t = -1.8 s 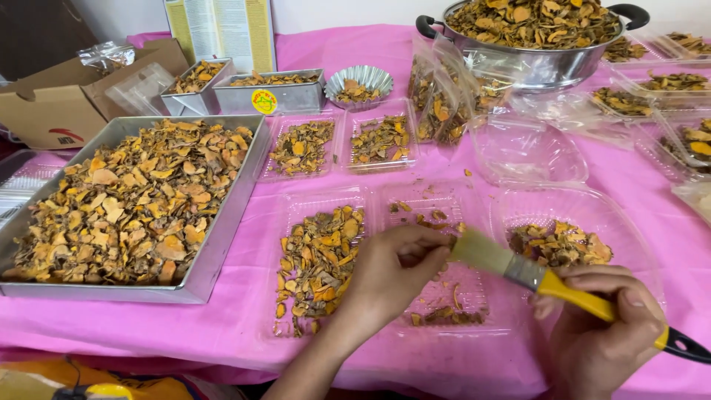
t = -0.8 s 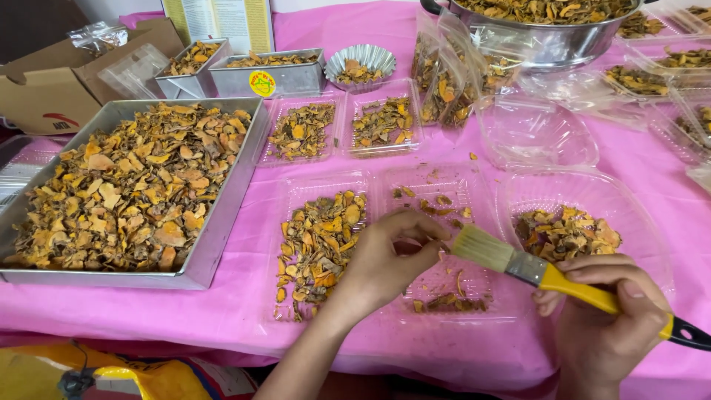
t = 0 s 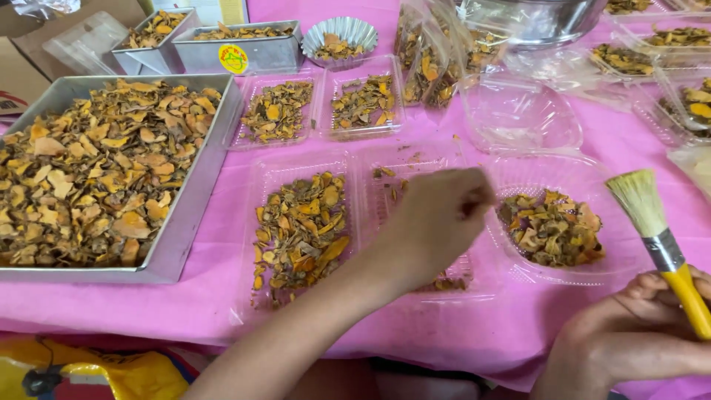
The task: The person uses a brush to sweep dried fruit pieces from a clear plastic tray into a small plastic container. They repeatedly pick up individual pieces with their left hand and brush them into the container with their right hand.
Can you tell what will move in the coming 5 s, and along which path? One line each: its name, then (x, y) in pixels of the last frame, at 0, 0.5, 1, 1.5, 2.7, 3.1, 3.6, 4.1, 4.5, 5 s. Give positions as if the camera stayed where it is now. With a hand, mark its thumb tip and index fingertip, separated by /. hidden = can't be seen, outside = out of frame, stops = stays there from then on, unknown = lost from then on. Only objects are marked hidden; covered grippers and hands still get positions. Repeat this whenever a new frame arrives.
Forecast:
yellow-handled paintbrush: (675, 272) (652, 275) (563, 276) (559, 275) (566, 283) (657, 277) (621, 271) (604, 273) (577, 289) (573, 296)
left hand: (478, 206)/(493, 211) (382, 185)/(411, 192) (421, 218)/(432, 224) (444, 262)/(444, 239) (441, 253)/(444, 241) (516, 205)/(513, 209) (363, 277)/(385, 269) (366, 255)/(384, 265) (450, 240)/(453, 228) (457, 247)/(467, 231)
right hand: outside/(701, 283) outside/(679, 284) (624, 279)/(572, 275) (617, 285)/(570, 280) (628, 287)/(577, 288) outside/(686, 287) (709, 325)/(647, 282) (695, 308)/(631, 286) (664, 316)/(606, 304) (654, 315)/(597, 302)

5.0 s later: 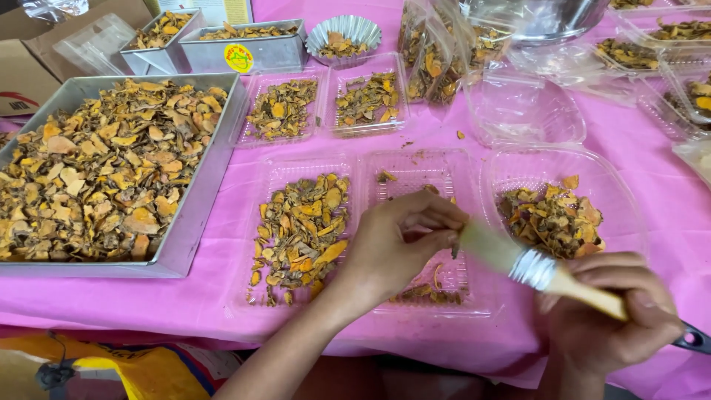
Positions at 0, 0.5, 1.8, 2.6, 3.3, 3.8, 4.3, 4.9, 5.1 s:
yellow-handled paintbrush: (569, 284) (576, 275) (573, 278) (611, 281) (557, 299) stops
left hand: (456, 236)/(466, 220) (452, 239)/(464, 220) (478, 228)/(475, 219) (367, 256)/(379, 246) (442, 242)/(449, 233) (449, 244)/(457, 235) (447, 250)/(455, 224) (447, 254)/(453, 221) (442, 250)/(447, 214)
right hand: (647, 301)/(593, 290) (656, 305)/(599, 297) (667, 308)/(595, 282) (694, 331)/(641, 297) (629, 314)/(581, 307) (644, 315)/(593, 307) (649, 311)/(589, 303) (661, 307)/(592, 307) (654, 310)/(583, 304)

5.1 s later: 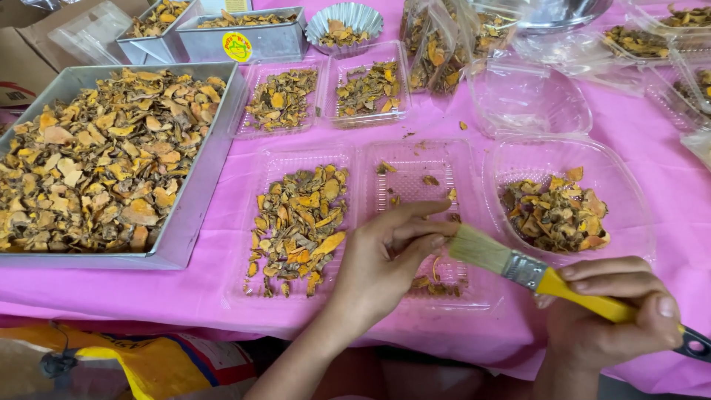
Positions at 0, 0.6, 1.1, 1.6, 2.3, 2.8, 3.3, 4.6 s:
yellow-handled paintbrush: (564, 289) (574, 285) (610, 272) (586, 269) (574, 274) (550, 300) (567, 300) (565, 299)
left hand: (444, 242)/(450, 205) (461, 229)/(457, 185) (470, 134)/(475, 160) (439, 214)/(448, 225) (380, 270)/(378, 272) (439, 241)/(446, 231) (447, 240)/(441, 227) (448, 251)/(451, 229)
right hand: (660, 302)/(587, 296) (671, 290)/(602, 290) (693, 290)/(643, 287) (675, 284)/(617, 283) (668, 291)/(608, 288) (633, 301)/(572, 300) (663, 306)/(604, 303) (657, 303)/(590, 303)

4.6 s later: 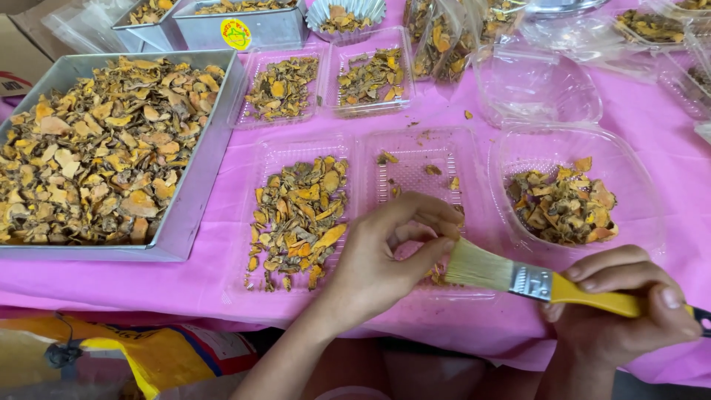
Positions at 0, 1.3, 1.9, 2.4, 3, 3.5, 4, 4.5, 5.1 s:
yellow-handled paintbrush: (572, 291) (585, 294) (565, 296) (581, 293) (581, 290) (585, 277) (609, 278) (589, 258) (567, 290)
small orange dried fruit piece: (454, 183) (454, 183) (454, 183) (454, 183) (454, 183) (454, 183) (454, 183) (484, 210) (506, 199)
left hand: (453, 243)/(457, 220) (411, 214)/(413, 208) (460, 236)/(461, 222) (461, 244)/(466, 232) (455, 242)/(462, 231) (549, 188)/(563, 188) (434, 192)/(436, 182) (463, 207)/(473, 218) (495, 196)/(501, 210)
right hand: (669, 296)/(599, 296) (669, 302)/(650, 307) (641, 293)/(585, 290) (678, 300)/(609, 298) (684, 304)/(610, 292) (679, 291)/(612, 290) (690, 296)/(641, 286) (668, 285)/(608, 275) (648, 291)/(595, 298)

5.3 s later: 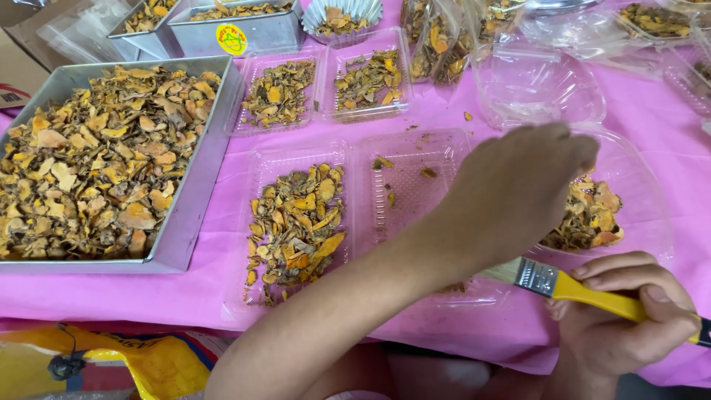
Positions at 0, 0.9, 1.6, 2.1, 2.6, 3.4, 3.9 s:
yellow-handled paintbrush: (578, 290) (592, 283) (594, 283) (593, 286) (588, 286) (574, 291) (578, 282)
small brown dried fruit piece: (428, 172) (481, 227) (477, 220) hidden hidden hidden hidden
small dried fruit piece: (391, 199) (391, 199) (391, 199) hidden hidden (464, 227) hidden
left hand: (534, 168)/(568, 171) (473, 230)/(477, 229) (467, 230)/(469, 238) (511, 136)/(508, 164) (385, 205)/(390, 209) (465, 233)/(466, 229) (546, 166)/(549, 174)
right hand: (667, 297)/(609, 307) (689, 308)/(619, 299) (680, 301)/(619, 298) (689, 302)/(632, 300) (678, 300)/(620, 298) (660, 303)/(603, 295) (655, 292)/(596, 286)

